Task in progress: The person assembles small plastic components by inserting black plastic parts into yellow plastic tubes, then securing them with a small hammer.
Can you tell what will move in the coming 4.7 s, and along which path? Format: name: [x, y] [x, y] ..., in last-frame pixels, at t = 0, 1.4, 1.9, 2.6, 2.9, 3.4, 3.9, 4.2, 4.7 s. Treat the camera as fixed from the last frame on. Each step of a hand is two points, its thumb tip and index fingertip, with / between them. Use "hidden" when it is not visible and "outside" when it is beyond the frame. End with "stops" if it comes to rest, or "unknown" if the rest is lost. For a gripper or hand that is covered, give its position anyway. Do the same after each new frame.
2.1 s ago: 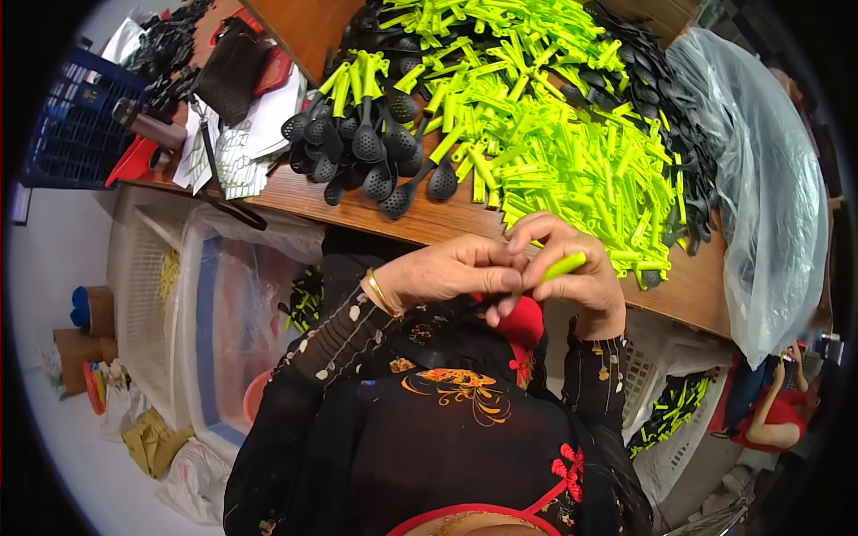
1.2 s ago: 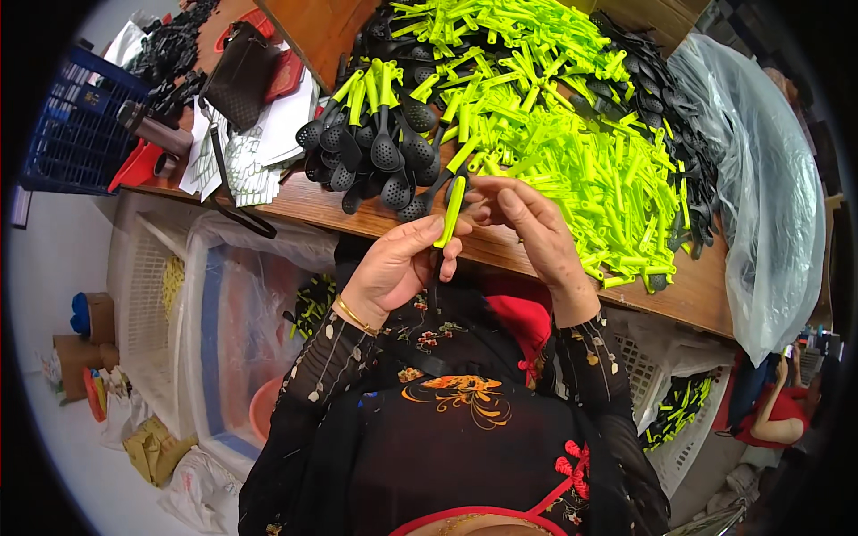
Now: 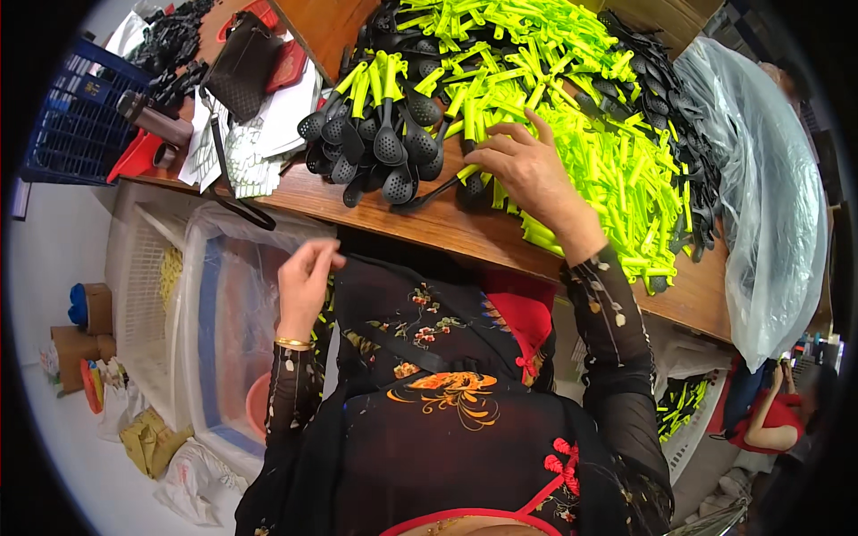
black perforated spoon with yellow-green handle: [453, 181] [440, 201] [452, 210] [431, 211] [307, 281] hidden hidden hidden hidden
black slotted utensil with yellow-green handle: hidden hidden hidden hidden hidden [397, 146] [437, 198] [356, 256] hidden
left hand: [331, 251]/[333, 244] [378, 238]/[357, 205] [431, 225]/[441, 197] [434, 220]/[429, 210] [319, 270]/[314, 266] [360, 174]/[380, 161] [437, 205]/[442, 195] [362, 256]/[362, 250] [371, 191]/[377, 170]
right hand: [495, 170]/[475, 161] [461, 186]/[438, 180] [465, 222]/[458, 198] [446, 204]/[454, 195] [430, 114]/[444, 85] [436, 203]/[439, 168] [453, 185]/[453, 167] [444, 166]/[450, 152] [441, 195]/[436, 162]

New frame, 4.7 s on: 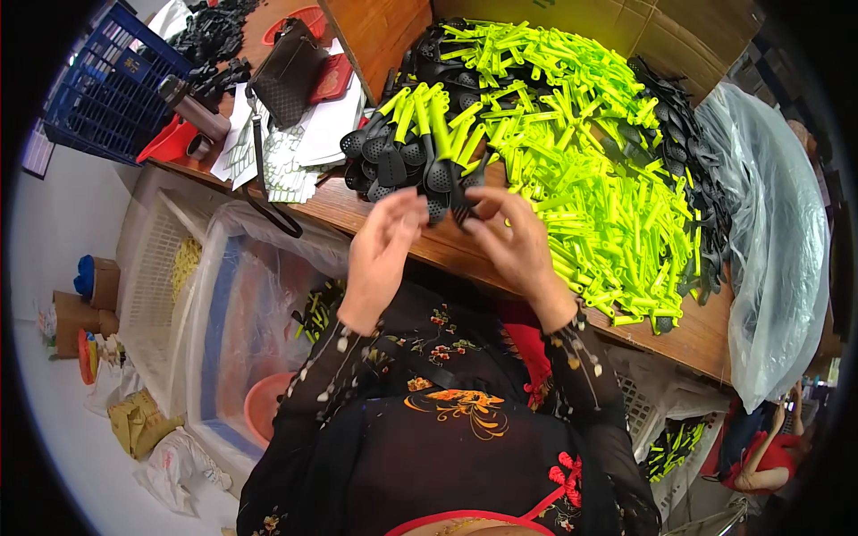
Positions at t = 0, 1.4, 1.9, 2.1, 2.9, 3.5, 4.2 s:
black perforated spoon with yellow-green handle: hidden hidden hidden hidden [469, 181] [485, 210] [509, 229]
left hand: [410, 213]/[415, 193] [441, 169]/[420, 149] [434, 155]/[446, 131] [438, 169]/[440, 157] [483, 192]/[479, 184] [470, 214]/[496, 185] [505, 240]/[513, 218]
right hand: [473, 225]/[473, 193] [479, 152]/[465, 141] [525, 193]/[500, 179] [533, 192]/[511, 176] [534, 176]/[537, 132] [513, 220]/[510, 204] [555, 222]/[538, 215]

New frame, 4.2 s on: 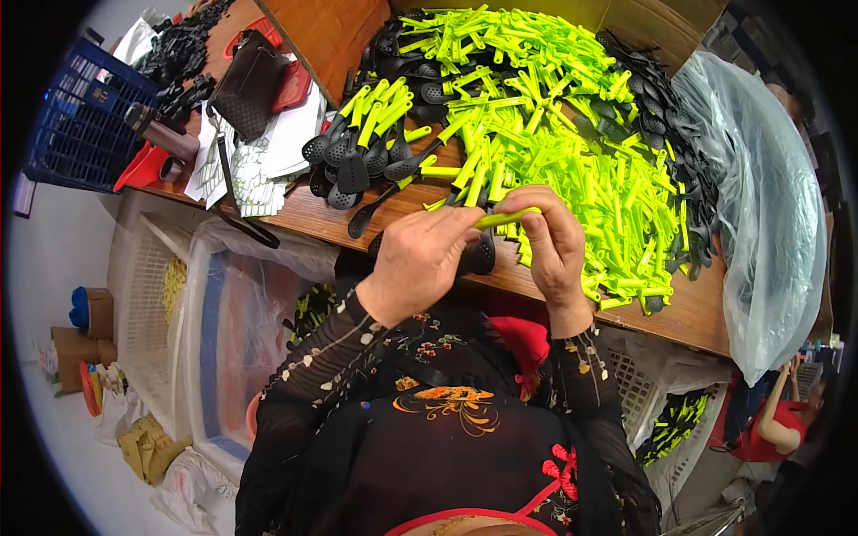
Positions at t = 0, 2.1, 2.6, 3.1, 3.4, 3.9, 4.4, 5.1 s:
small hammer: hidden hidden hidden [727, 259] [640, 271] [559, 289] [547, 292] [592, 231]
black perforated spoon with yellow-green handle: [477, 224] [505, 300] [503, 299] [487, 306] [486, 305] [489, 306] [493, 291] [502, 294]
left hand: [475, 235]/[480, 212] [513, 302]/[516, 306] [505, 304]/[509, 308] [491, 310]/[503, 304] [494, 310]/[503, 301] [495, 306]/[504, 304] [499, 292]/[508, 299] [516, 300]/[523, 285]
right hand: [523, 212]/[506, 206] [673, 263]/[654, 254] [702, 253]/[704, 255] [718, 292]/[719, 277] [637, 321]/[648, 297] [582, 330]/[583, 302] [582, 332]/[578, 306] [601, 284]/[599, 258]

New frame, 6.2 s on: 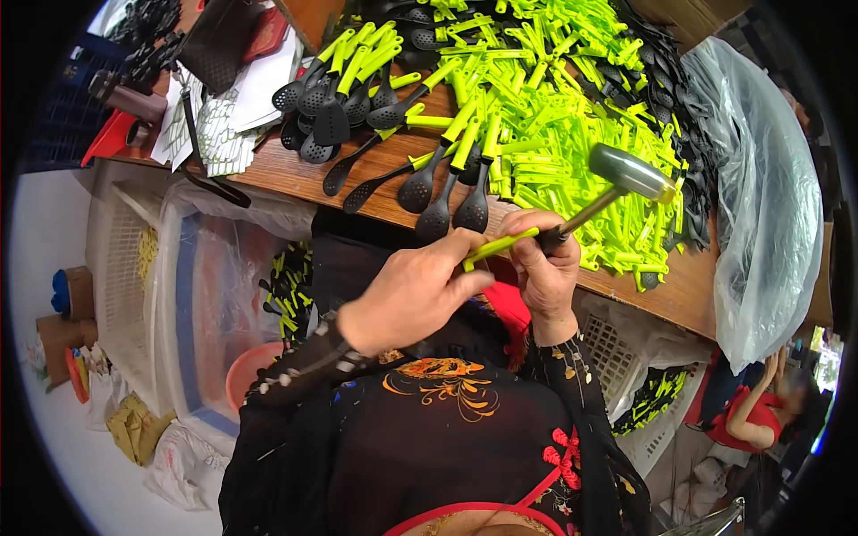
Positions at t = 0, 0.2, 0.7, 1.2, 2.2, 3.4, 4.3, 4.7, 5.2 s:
small hammer: [593, 210] [565, 203] [334, 171] [297, 180] [315, 114] [495, 82] [431, 131] [405, 199] [410, 192]
black perforated spoon with yellow-green handle: [468, 263] [432, 287] [280, 224] [290, 204] [287, 210] hidden hidden hidden hidden
black perforated spoon with yellow-green handle: [398, 172] [398, 172] [398, 172] [398, 172] [398, 172] [398, 172] [357, 200] [357, 218] [358, 214]
left hand: [484, 275]/[485, 253] [420, 278]/[457, 289] [281, 222]/[290, 213] [288, 199]/[299, 197] [297, 214]/[290, 187] [290, 205]/[287, 201] [357, 211]/[350, 194] [361, 227]/[348, 219] [363, 221]/[348, 217]
right hand: [513, 245]/[510, 231] [484, 254]/[475, 243] [391, 205]/[363, 164] [358, 192]/[321, 174] [326, 188]/[326, 153] [513, 139]/[501, 121] [447, 174]/[444, 156] [456, 235]/[431, 202] [466, 224]/[437, 196]

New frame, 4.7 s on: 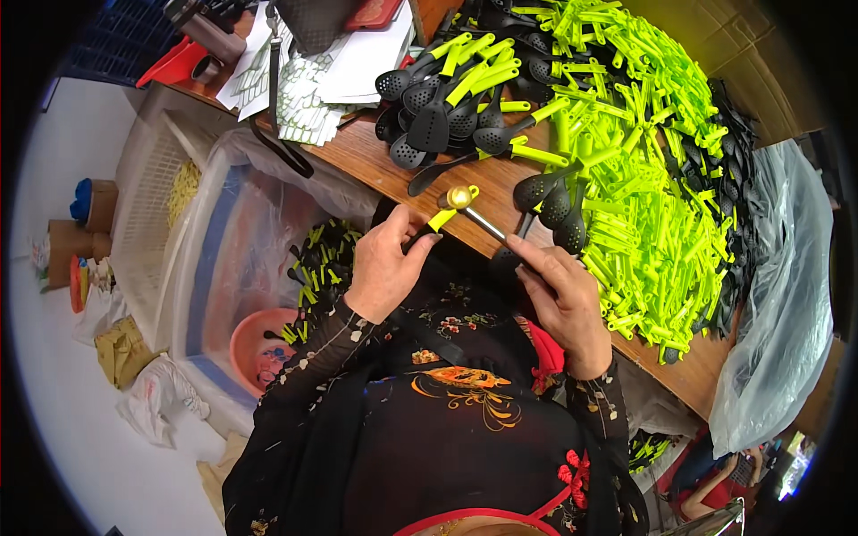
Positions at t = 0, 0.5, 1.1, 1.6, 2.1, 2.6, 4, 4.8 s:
small hammer: [489, 226] [496, 221] [614, 190] [629, 211] [526, 209] [522, 192] [543, 202] [602, 172]
black spoon with yellow-green handle: [560, 174] [560, 174] [560, 174] [564, 167] [457, 208] [446, 213] hidden hidden
black spoon with yellow-green handle: [537, 216] [537, 216] [537, 216] [537, 216] [537, 216] [537, 216] [489, 212] hidden
left hand: [433, 237]/[422, 225] [437, 231]/[423, 224] [347, 235]/[347, 231] [554, 176]/[554, 161] [442, 225]/[447, 201] [433, 230]/[437, 206] [456, 237]/[470, 213] [344, 257]/[349, 246]
right hand: [525, 274]/[515, 238] [538, 266]/[522, 235] [608, 246]/[621, 210] [616, 264]/[634, 231] [556, 258]/[551, 223] [564, 239]/[548, 204] [581, 251]/[569, 219] [608, 219]/[613, 187]

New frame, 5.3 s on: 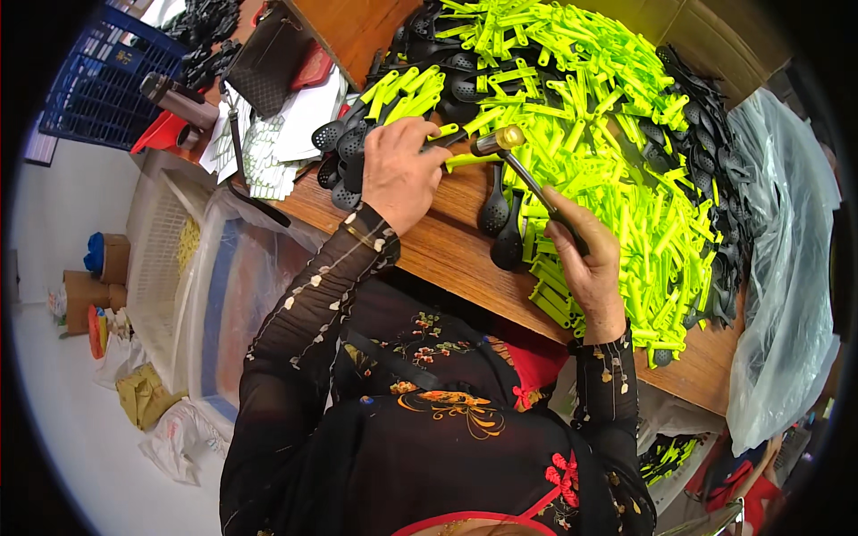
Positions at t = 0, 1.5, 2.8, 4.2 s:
small hammer: [530, 181] [475, 226] [532, 182] [460, 232]
black utensil with yellow-green handle: [445, 163] [419, 276] hidden hidden
pair of black spoons with yellow-green handles: [508, 186] [508, 186] [472, 182] [401, 266]
left hand: [434, 171]/[446, 155] [416, 278]/[432, 286] [455, 206]/[454, 162] [390, 286]/[391, 236]
right hand: [550, 227]/[547, 192] [536, 257]/[507, 231] [557, 227]/[551, 190] [514, 268]/[487, 238]

